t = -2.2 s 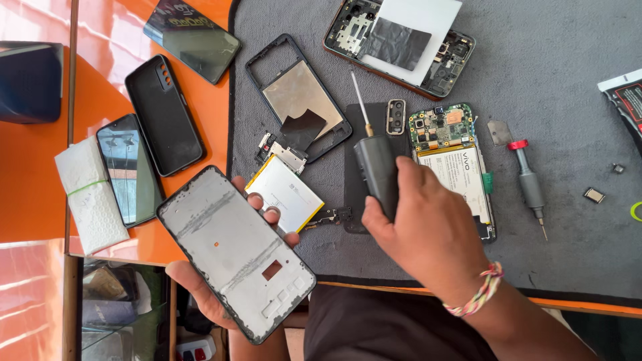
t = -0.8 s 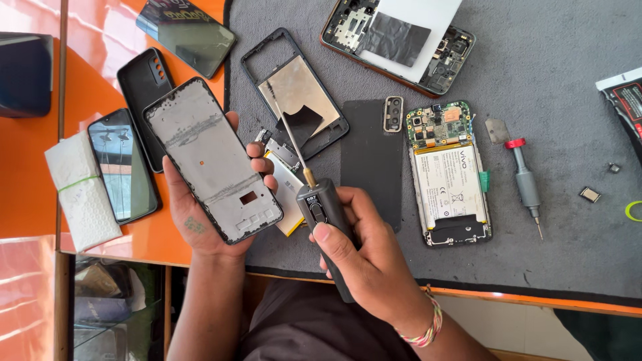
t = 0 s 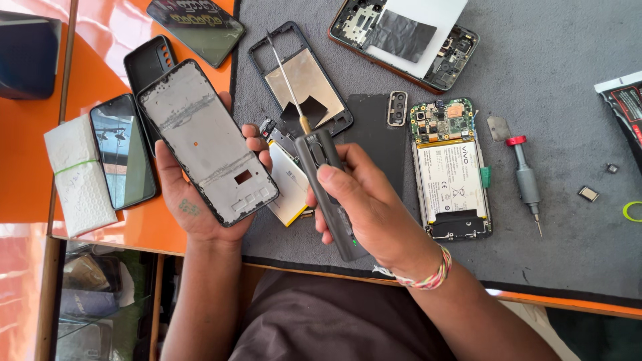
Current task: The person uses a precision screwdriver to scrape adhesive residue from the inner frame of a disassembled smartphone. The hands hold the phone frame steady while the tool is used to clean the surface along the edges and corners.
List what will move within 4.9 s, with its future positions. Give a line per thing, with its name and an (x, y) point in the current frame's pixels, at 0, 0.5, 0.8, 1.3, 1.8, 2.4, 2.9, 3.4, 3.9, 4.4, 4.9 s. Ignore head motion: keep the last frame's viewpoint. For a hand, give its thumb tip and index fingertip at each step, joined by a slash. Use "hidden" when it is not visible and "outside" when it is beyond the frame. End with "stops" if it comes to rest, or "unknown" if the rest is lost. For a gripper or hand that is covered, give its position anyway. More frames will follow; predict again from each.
gray phone inner frame with black rim: (208, 143) (214, 145) (237, 151) (314, 137) (332, 130) (334, 130) (325, 138) (313, 133) (310, 131) (308, 130) (320, 134)
dark gray electric precision screwdriver: (327, 186) (332, 190) (352, 199) (405, 220) (407, 279) (392, 282) (390, 290) (387, 294) (390, 300) (394, 300) (408, 302)
left hand: (154, 142)/(223, 102) (159, 144)/(231, 105) (185, 140)/(266, 115) (262, 114)/(351, 105) (276, 108)/(371, 100) (242, 115)/(373, 104) (234, 126)/(362, 106) (221, 134)/(345, 101) (220, 134)/(342, 98) (220, 133)/(341, 98) (242, 118)/(360, 107)
right hand: (330, 171)/(318, 170) (334, 170)/(323, 174) (354, 184)/(345, 183) (418, 206)/(388, 186) (388, 293)/(406, 247) (377, 292)/(405, 250) (380, 301)/(400, 256) (376, 302)/(399, 266) (385, 308)/(401, 268) (389, 314)/(404, 267) (406, 328)/(412, 267)

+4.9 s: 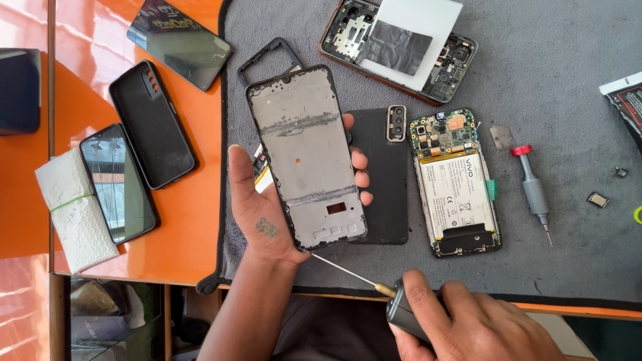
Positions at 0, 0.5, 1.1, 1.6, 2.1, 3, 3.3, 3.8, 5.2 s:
gray phone inner frame with black rim: (306, 158) (341, 176) (320, 166) (267, 155) (265, 153) (298, 105) stops
dark gray electric precision screwdriver: (409, 313) (408, 313) (423, 321) (381, 324) (381, 326) (389, 295) (383, 294) (379, 287) (382, 295)
left hand: (224, 149)/(345, 127) (273, 137)/(385, 149) (263, 139)/(361, 139) (183, 184)/(286, 118) (174, 200)/(280, 114) (188, 134)/(330, 84) stops
right hand: (410, 340)/(412, 276) (409, 339)/(410, 278) (424, 343)/(425, 288) (376, 338)/(395, 290) (374, 339)/(388, 288) (373, 305)/(402, 260) (366, 305)/(395, 258) (360, 297)/(391, 251) (366, 304)/(396, 256)

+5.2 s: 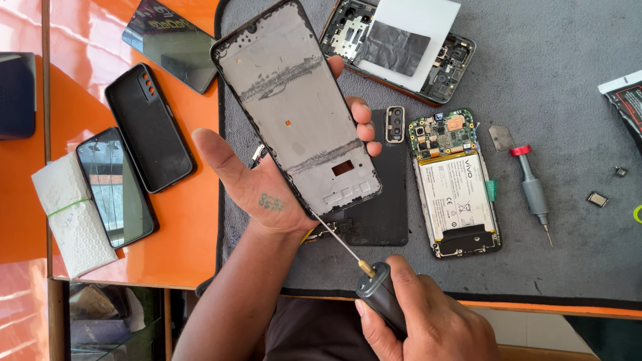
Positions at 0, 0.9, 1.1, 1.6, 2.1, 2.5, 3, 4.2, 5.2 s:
gray phone inner frame with black rim: (296, 109) (298, 107) (293, 106) (306, 111) (320, 121) (325, 131) (340, 133) (406, 166) (361, 115)
dark gray electric precision screwdriver: (382, 297) (384, 303) (376, 302) (369, 289) (361, 280) (353, 273) (351, 261) (521, 215) (404, 305)
left hand: (186, 139)/(330, 86) (188, 135)/(329, 85) (184, 139)/(319, 84) (195, 138)/(341, 90) (244, 121)/(362, 93) (251, 133)/(370, 105) (270, 143)/(392, 106) (253, 95)/(407, 122) (233, 157)/(319, 114)
right hand: (366, 306)/(397, 258) (368, 314)/(396, 265) (363, 316)/(383, 265) (349, 297)/(383, 250) (346, 290)/(375, 240) (331, 281)/(366, 232) (328, 272)/(358, 217) (498, 193)/(511, 145) (391, 305)/(410, 256)

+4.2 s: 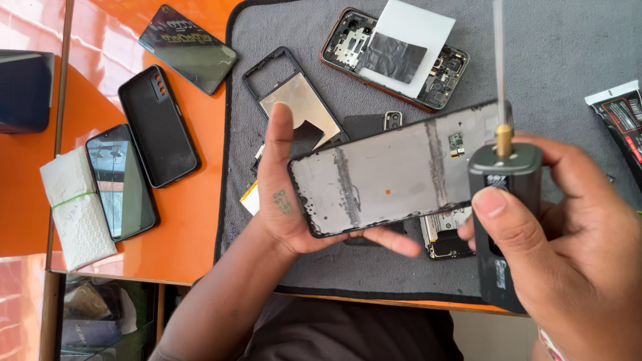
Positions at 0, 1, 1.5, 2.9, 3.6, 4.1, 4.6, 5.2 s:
gray phone inner frame with black rim: (401, 170) (361, 123) (365, 131) (317, 101) (316, 101) (322, 105) (344, 111) (367, 137)
dark gray electric precision screwdriver: (507, 216) (400, 310) (387, 318) (337, 313) (331, 311) (329, 311) (360, 300) (392, 281)
left hand: (263, 103)/(402, 130) (243, 158)/(323, 121) (244, 162)/(326, 125) (221, 160)/(284, 109) (222, 164)/(286, 106) (225, 166)/(294, 113) (235, 155)/(318, 113) (254, 152)/(330, 125)
right hand: (485, 195)/(497, 153) (387, 309)/(406, 261) (378, 320)/(394, 273) (317, 319)/(339, 275) (310, 315)/(331, 273) (308, 316)/(331, 273) (336, 305)/(360, 261) (382, 295)/(398, 241)

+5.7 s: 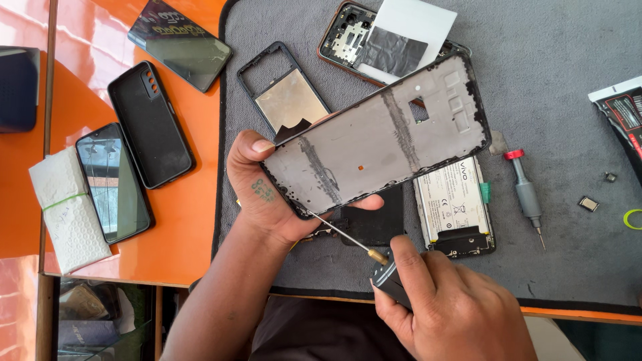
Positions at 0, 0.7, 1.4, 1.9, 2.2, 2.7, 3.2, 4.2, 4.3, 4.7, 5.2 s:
gray phone inner frame with black rim: (375, 137) (378, 139) (380, 141) (373, 138) (369, 135) (349, 111) (345, 99) (329, 91) (329, 91) (321, 86) (308, 81)
dark gray electric precision screwdriver: (394, 282) (396, 283) (399, 284) (396, 285) (397, 284) (380, 301) (369, 288) (338, 304) (336, 304) (329, 303) (326, 306)
left hand: (260, 148)/(329, 127) (264, 146)/(339, 128) (264, 148)/(339, 129) (260, 147)/(326, 128) (256, 145)/(326, 121) (237, 151)/(323, 104) (242, 175)/(325, 98) (246, 180)/(314, 91) (245, 181)/(313, 89) (247, 179)/(312, 98) (244, 186)/(267, 69)
right hand: (381, 290)/(400, 239) (387, 297)/(401, 236) (390, 300)/(403, 237) (390, 300)/(402, 240) (391, 302)/(407, 243) (363, 305)/(389, 252) (347, 293)/(374, 242) (318, 306)/(348, 256) (316, 306)/(348, 257) (309, 305)/(342, 260) (306, 314)/(333, 264)

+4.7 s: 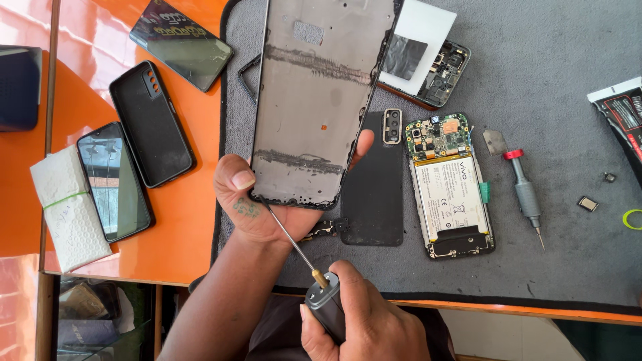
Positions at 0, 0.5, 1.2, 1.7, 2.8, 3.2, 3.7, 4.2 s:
gray phone inner frame with black rim: (321, 88) (308, 83) (305, 89) (274, 93) (213, 106) (200, 105) stops
dark gray electric precision screwdriver: (328, 306) (325, 308) (348, 305) (335, 322) (335, 323) (328, 326) (317, 327) (312, 323)
left hand: (247, 181)/(312, 101) (244, 188)/(267, 71) (265, 191)/(330, 67) (157, 147)/(298, 67) (114, 165)/(261, 87) (114, 185)/(239, 84) (104, 195)/(227, 85) (92, 181)/(230, 82)
right hand: (308, 307)/(341, 263) (305, 316)/(333, 267) (325, 316)/(348, 269) (314, 334)/(336, 279) (319, 330)/(342, 279) (308, 337)/(330, 286) (297, 338)/(317, 287) (293, 336)/(313, 286)

